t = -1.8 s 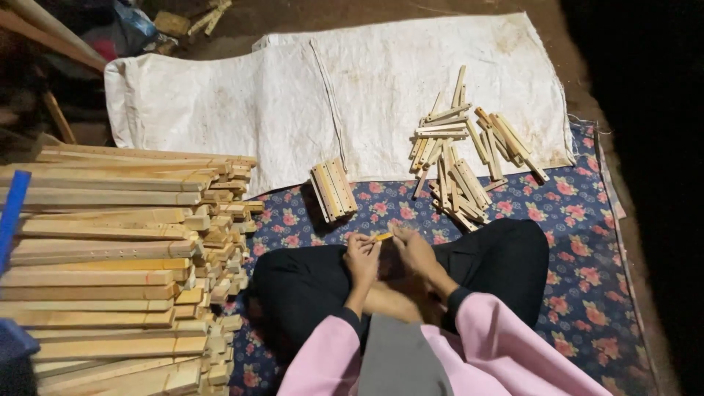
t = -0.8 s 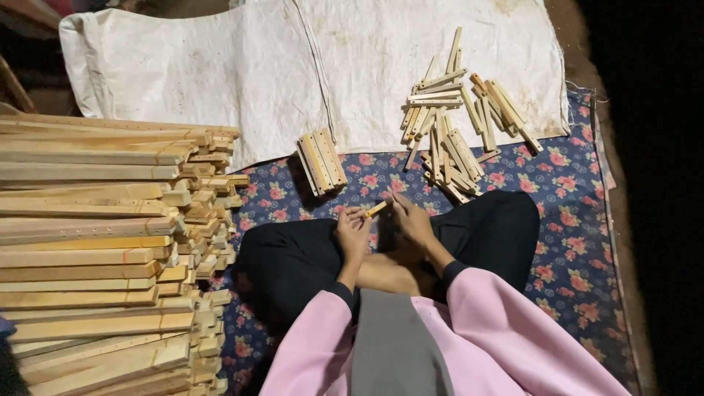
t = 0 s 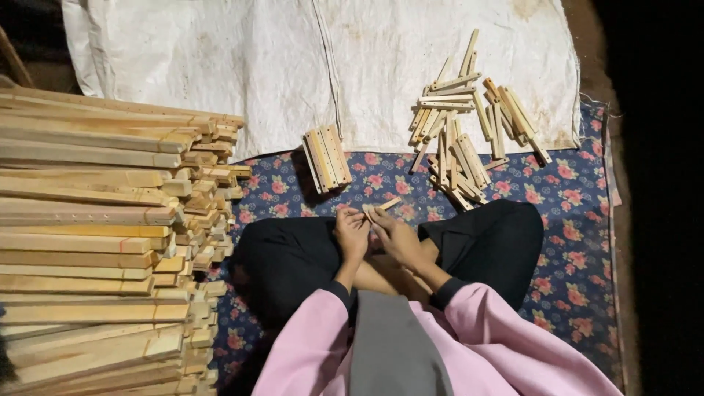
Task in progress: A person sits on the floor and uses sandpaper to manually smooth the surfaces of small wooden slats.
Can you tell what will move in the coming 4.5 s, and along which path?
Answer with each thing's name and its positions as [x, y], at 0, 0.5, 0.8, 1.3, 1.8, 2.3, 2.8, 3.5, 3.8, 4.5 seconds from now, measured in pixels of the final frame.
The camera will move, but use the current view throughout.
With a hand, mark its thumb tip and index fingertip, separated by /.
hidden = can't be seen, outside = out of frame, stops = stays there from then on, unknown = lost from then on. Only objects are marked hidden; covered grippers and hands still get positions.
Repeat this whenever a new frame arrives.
piece of sandpaper: [371, 215] [390, 203] [393, 205] [388, 208] [331, 168] [326, 153] [398, 157] [410, 174] [406, 193] [385, 208]
yellowish wooden slat: [381, 208] [376, 212] [377, 213] [381, 208] [322, 159] [306, 150] [314, 162] stops
pinkish wooden slat: [419, 157] [419, 157] [419, 157] [419, 157] [419, 157] [419, 157] [419, 157] [404, 171] [387, 201] [376, 215]
left hand: [371, 218]/[355, 212] [375, 221]/[360, 213] [373, 224]/[361, 214] [379, 228]/[374, 220] [332, 193]/[329, 182] [316, 174]/[304, 164] [372, 172]/[371, 165] [396, 189]/[394, 186] [382, 206]/[375, 205] [367, 224]/[361, 219]
right hand: [374, 227]/[369, 214] [392, 213]/[389, 200] [393, 213]/[392, 200] [388, 213]/[389, 221] [333, 169]/[332, 169] [330, 152]/[327, 155] [401, 157]/[396, 163] [408, 180]/[407, 186] [415, 198]/[415, 199] [384, 211]/[385, 201]

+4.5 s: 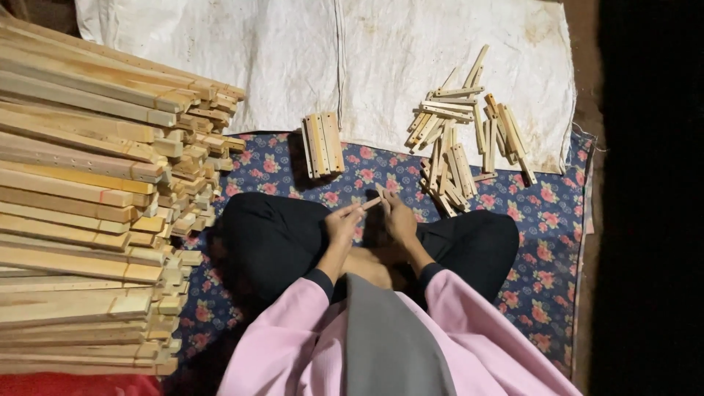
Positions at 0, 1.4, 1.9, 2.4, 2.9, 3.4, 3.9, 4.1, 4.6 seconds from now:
piece of sandpaper: [383, 197] [368, 201] [387, 191] [363, 199] [382, 192] [388, 190] [383, 189] [366, 197] [381, 192]
left hand: [362, 210]/[356, 205] [365, 205]/[359, 201] [366, 206]/[359, 202] [364, 207]/[358, 203] [361, 208]/[354, 203] [365, 203]/[355, 198] stops
right hand: [382, 200]/[383, 190] [369, 208]/[366, 196] [388, 200]/[389, 193] [368, 211]/[365, 200] [383, 199]/[384, 191] [390, 197]/[391, 190] [386, 199]/[385, 189] [370, 209]/[368, 197] [384, 202]/[383, 192]

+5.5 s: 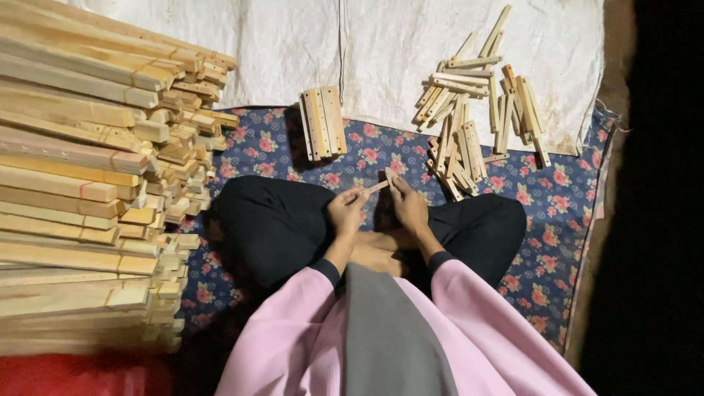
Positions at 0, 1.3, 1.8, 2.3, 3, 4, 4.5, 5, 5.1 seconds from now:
piece of sandpaper: [389, 177] [367, 188] [373, 187] [386, 186] [373, 192] [381, 188] [363, 195] [388, 185] [397, 192]
left hand: [368, 195]/[359, 190] [367, 199]/[358, 193] [361, 200]/[355, 194] [364, 204]/[354, 198] [362, 201]/[348, 195] [367, 202]/[359, 198] [361, 204]/[355, 197] [367, 209]/[363, 196] [369, 211]/[367, 200]
right hand: [392, 189]/[392, 178] [372, 201]/[369, 190] [374, 201]/[372, 190] [385, 198]/[386, 189] [375, 205]/[372, 193] [381, 199]/[382, 189] [368, 212]/[364, 199] [390, 194]/[390, 184] [395, 190]/[399, 183]

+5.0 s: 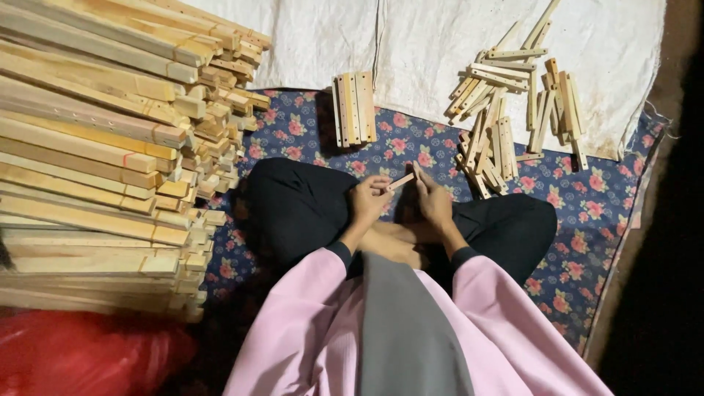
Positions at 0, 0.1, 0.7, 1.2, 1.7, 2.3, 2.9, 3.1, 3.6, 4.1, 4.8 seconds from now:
piece of sandpaper: [416, 173] [424, 180] [410, 155] [379, 105] [376, 98] [382, 103] [507, 116] [500, 125] [472, 129] [468, 121] [470, 112]
pinkish wooden slat: [400, 183] [398, 186] [397, 156] [365, 109] [363, 105] stops
bunch of short wooden slats: [491, 150] [491, 150] [491, 150] [491, 150] [491, 150] [491, 150] [473, 134] [470, 134] [446, 136] [448, 128] [453, 126]
left hand: [392, 195]/[388, 182] [394, 198]/[392, 187] [391, 178]/[389, 172] [362, 129]/[362, 121] [360, 125]/[357, 117] [361, 124]/[359, 116] [453, 163]/[444, 157] [466, 161]/[450, 154] [425, 149]/[416, 139] [441, 142]/[438, 117] [452, 124]/[444, 106]
right hand: [417, 182]/[418, 171] [422, 178]/[427, 171] [415, 168]/[397, 182] [380, 112]/[377, 118] [382, 108]/[372, 117] [386, 114]/[376, 122] [507, 114]/[497, 128] [489, 134]/[481, 141] [472, 131]/[456, 140] [468, 128]/[457, 130] [471, 119]/[459, 125]

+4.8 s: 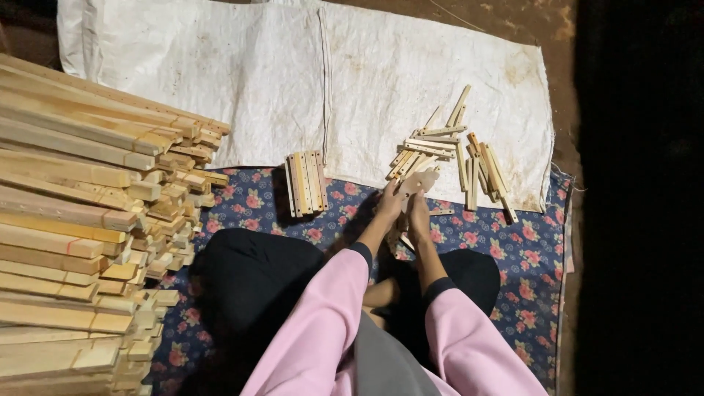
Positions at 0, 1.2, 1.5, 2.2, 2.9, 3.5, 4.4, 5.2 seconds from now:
piece of sandpaper: [418, 183] [347, 240] [349, 245] [351, 235] [357, 235] [354, 234] [340, 234] [350, 236]
pale wooden slat: [395, 196] [338, 244] [339, 242] [342, 236] [343, 237] stops
left hand: [406, 189]/[398, 174] [340, 242]/[339, 237] [340, 240]/[340, 236] [338, 235]/[339, 235] [340, 236]/[339, 235] [339, 238]/[340, 234] [339, 239]/[337, 239] [345, 240]/[345, 235]
right hand: [418, 190]/[410, 193] [356, 268]/[347, 234] [346, 255]/[347, 237] [351, 249]/[348, 226] [357, 254]/[356, 231] [360, 251]/[350, 226] [349, 255]/[340, 230] [358, 258]/[347, 230]

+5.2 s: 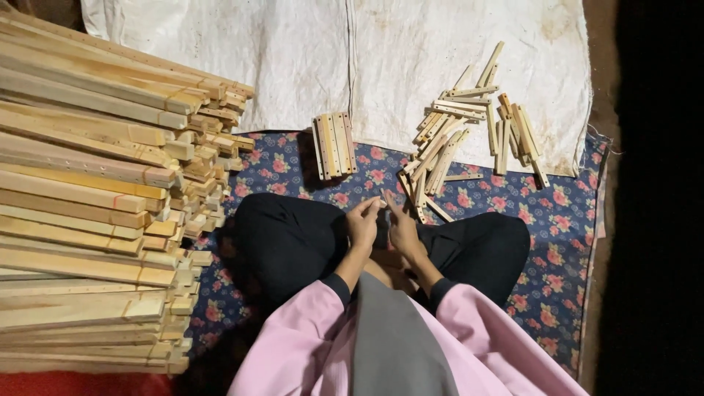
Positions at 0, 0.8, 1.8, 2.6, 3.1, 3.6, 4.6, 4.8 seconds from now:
left hand: [380, 202]/[379, 198] [370, 201]/[367, 199] [369, 203]/[367, 202] [366, 204]/[363, 201] [382, 206]/[376, 197] [372, 199]/[369, 194] stops

